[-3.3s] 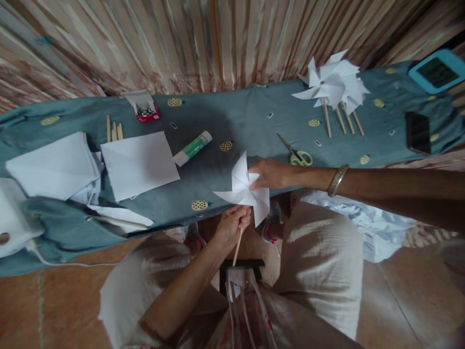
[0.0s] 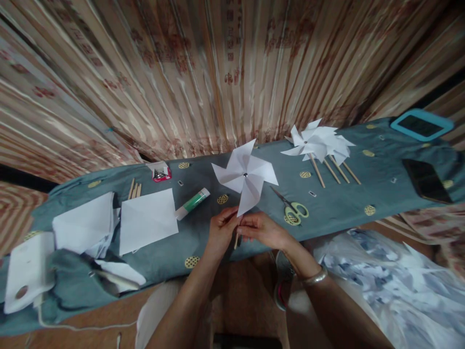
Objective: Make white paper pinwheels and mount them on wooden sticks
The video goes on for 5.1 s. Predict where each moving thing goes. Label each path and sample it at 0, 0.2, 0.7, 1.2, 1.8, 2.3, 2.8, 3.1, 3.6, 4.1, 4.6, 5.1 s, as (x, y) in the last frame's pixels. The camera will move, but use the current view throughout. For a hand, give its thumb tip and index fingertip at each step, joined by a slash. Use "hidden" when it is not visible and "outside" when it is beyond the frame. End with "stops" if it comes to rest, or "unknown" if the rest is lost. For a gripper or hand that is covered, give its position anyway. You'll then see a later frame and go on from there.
left hand: (245, 215)/(244, 209) (244, 215)/(243, 212) (243, 216)/(241, 210) (247, 218)/(243, 213) (243, 218)/(239, 213) (238, 217)/(235, 211) (236, 215)/(234, 210) (237, 215)/(234, 210) (238, 217)/(236, 211) (236, 216)/(234, 211) (239, 219)/(236, 213) (235, 216)/(232, 210)
right hand: (233, 232)/(238, 236) (232, 231)/(237, 236) (299, 176)/(296, 182) (287, 164)/(280, 162) (284, 171)/(278, 180) (268, 183)/(270, 185) (259, 191)/(263, 198) (253, 200)/(255, 206) (240, 210)/(241, 215) (263, 204)/(261, 215) (271, 186)/(273, 183) (262, 194)/(264, 194)

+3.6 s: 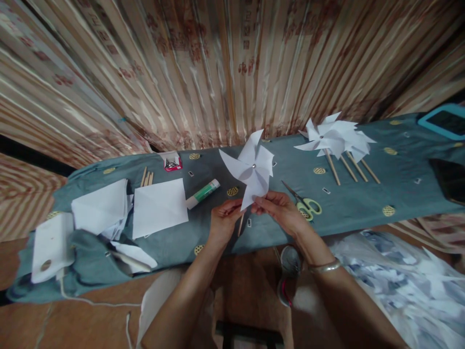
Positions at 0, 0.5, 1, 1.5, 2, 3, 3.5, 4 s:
right hand: (253, 200)/(253, 206) (279, 194)/(274, 207) (287, 177)/(288, 175) (277, 185)/(278, 186) (263, 195)/(266, 200) (298, 175)/(295, 179) (285, 178)/(286, 178) (281, 183)/(281, 186)

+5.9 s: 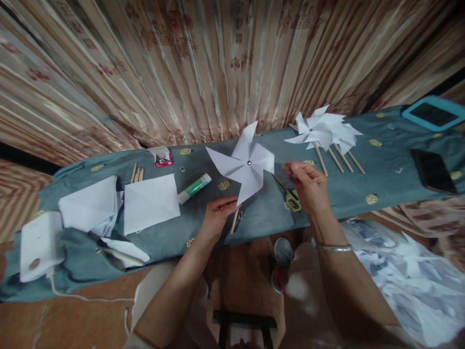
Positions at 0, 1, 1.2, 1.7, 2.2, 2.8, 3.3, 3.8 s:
right hand: (291, 165)/(288, 167) (273, 177)/(272, 179) (270, 180)/(270, 183) (261, 187)/(262, 194) (249, 193)/(251, 199) (251, 192)/(251, 201) (278, 171)/(278, 169) (270, 176)/(272, 176)

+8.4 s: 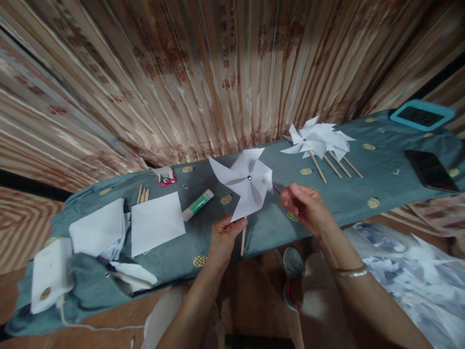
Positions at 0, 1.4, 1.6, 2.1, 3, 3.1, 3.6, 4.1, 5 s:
right hand: (288, 186)/(281, 198) (265, 197)/(267, 204) (260, 201)/(264, 209) (250, 209)/(252, 216) (274, 186)/(274, 185) (272, 188)/(274, 188) (269, 195)/(272, 196) (258, 205)/(263, 211) (243, 218)/(247, 222)

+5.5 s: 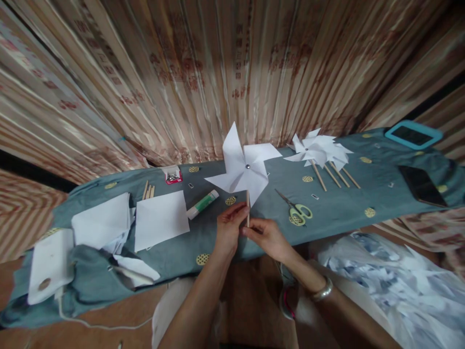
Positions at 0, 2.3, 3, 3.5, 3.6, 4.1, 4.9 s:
white paper pinwheel on a wooden stick: (248, 167) (296, 151) stops
square white paper sheet: (161, 220) (161, 220) (161, 220) (161, 220) (161, 220) (162, 217) (220, 224)
left hand: (251, 208)/(248, 205) (263, 215)/(263, 212) outside (192, 297)/(204, 299) (177, 259)/(182, 275) (174, 236)/(178, 228) (214, 256)/(220, 249)
right hand: (240, 229)/(248, 238) (305, 183)/(314, 189) (234, 220)/(242, 228) (233, 220)/(241, 227) (233, 220)/(240, 227) (231, 220)/(238, 226) (261, 198)/(259, 192)

